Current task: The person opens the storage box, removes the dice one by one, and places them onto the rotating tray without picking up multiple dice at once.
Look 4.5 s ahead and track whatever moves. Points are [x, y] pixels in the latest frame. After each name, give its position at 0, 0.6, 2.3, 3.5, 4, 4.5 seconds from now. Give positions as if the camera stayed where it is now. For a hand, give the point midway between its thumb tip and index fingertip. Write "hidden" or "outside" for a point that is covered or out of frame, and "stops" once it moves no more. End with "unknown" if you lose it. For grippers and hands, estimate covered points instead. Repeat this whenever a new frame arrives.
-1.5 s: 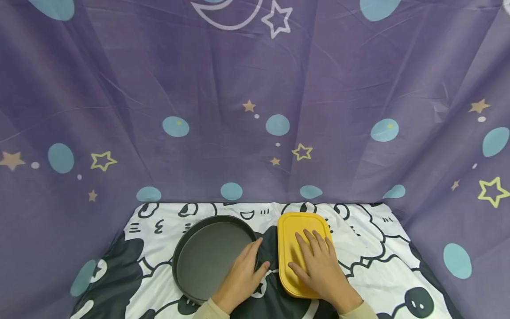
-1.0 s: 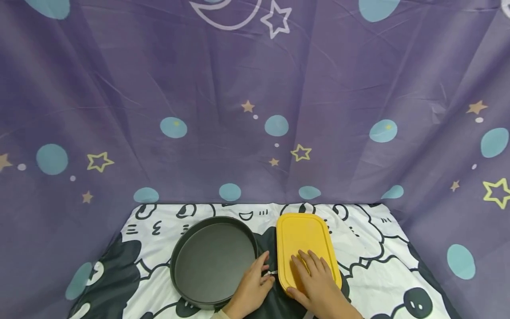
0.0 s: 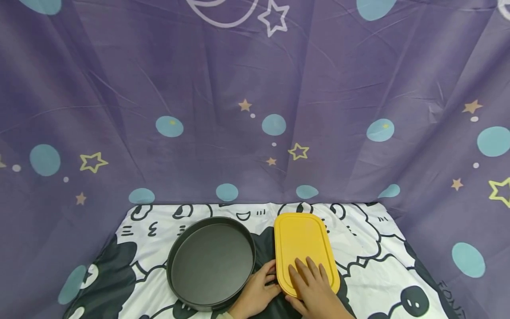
yellow plastic lid: [306, 254] [312, 249] hidden [356, 259] stops
left hand: [275, 271] [274, 271] [274, 268] [232, 263] [167, 262] [162, 268]
right hand: [281, 282] [296, 270] unknown

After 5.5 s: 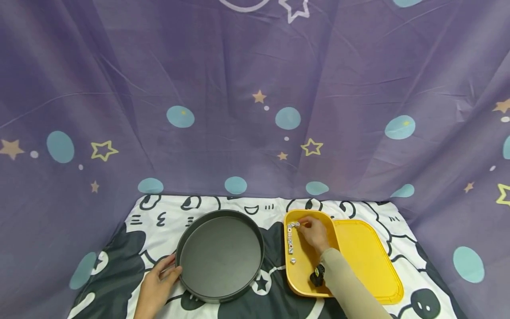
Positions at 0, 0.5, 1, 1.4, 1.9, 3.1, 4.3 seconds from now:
small white die: [297, 224] [295, 213] [263, 205] [230, 209] [210, 228] [211, 235] [211, 235]
right hand: [293, 225] [289, 213] [258, 205] [225, 210] [205, 228] [269, 209] [288, 226]

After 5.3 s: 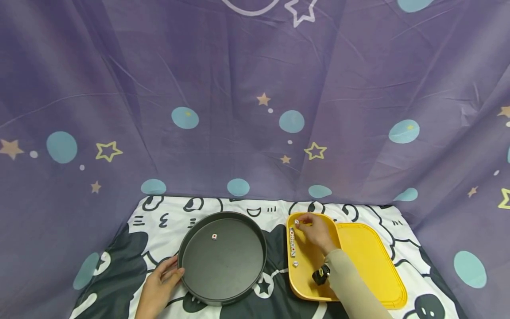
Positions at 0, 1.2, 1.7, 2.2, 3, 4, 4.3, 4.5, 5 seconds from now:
small white die: [296, 222] [243, 213] [221, 226] [223, 234] stops
right hand: [292, 223] [237, 214] [216, 227] [216, 227] [285, 214] [287, 231] [287, 231] [288, 231] [289, 226]

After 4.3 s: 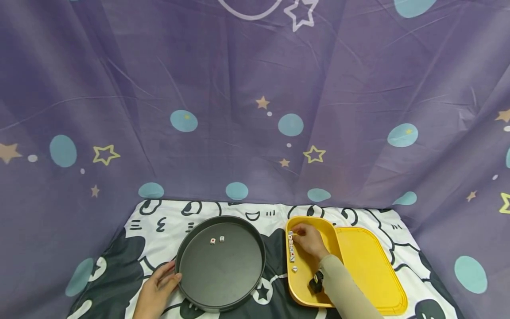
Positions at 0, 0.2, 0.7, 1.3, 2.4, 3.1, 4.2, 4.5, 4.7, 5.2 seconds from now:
small white die: [291, 233] [291, 233] [293, 228] [280, 221] [226, 228] [223, 256] stops
right hand: [286, 235] [287, 235] [288, 230] [274, 222] [220, 229] [216, 233] [287, 221] [289, 229] [289, 234] [286, 238]

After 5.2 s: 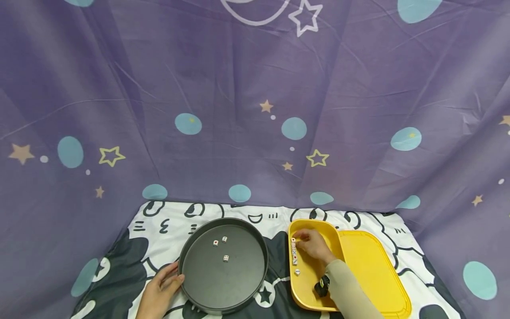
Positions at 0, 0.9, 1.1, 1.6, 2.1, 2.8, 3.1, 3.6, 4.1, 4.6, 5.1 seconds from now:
small white die: [293, 240] [295, 235] [296, 229] [278, 220] [257, 219] [224, 232] [224, 233] [234, 252] stops
right hand: [289, 241] [290, 237] [290, 231] [273, 222] [251, 221] [219, 233] [218, 235] [228, 229] [264, 223] [289, 227] [291, 239]

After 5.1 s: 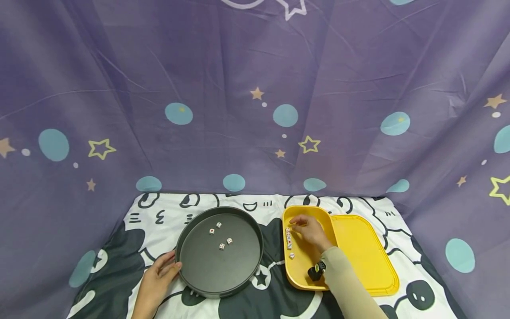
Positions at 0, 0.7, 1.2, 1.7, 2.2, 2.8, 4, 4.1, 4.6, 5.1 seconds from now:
small white die: [288, 229] [288, 229] [288, 229] [288, 228] [288, 224] [277, 211] [220, 224] [220, 225] [219, 225] [223, 232]
right hand: [286, 226] [284, 230] [283, 229] [282, 229] [283, 226] [270, 213] [215, 225] [214, 226] [214, 227] [219, 221]

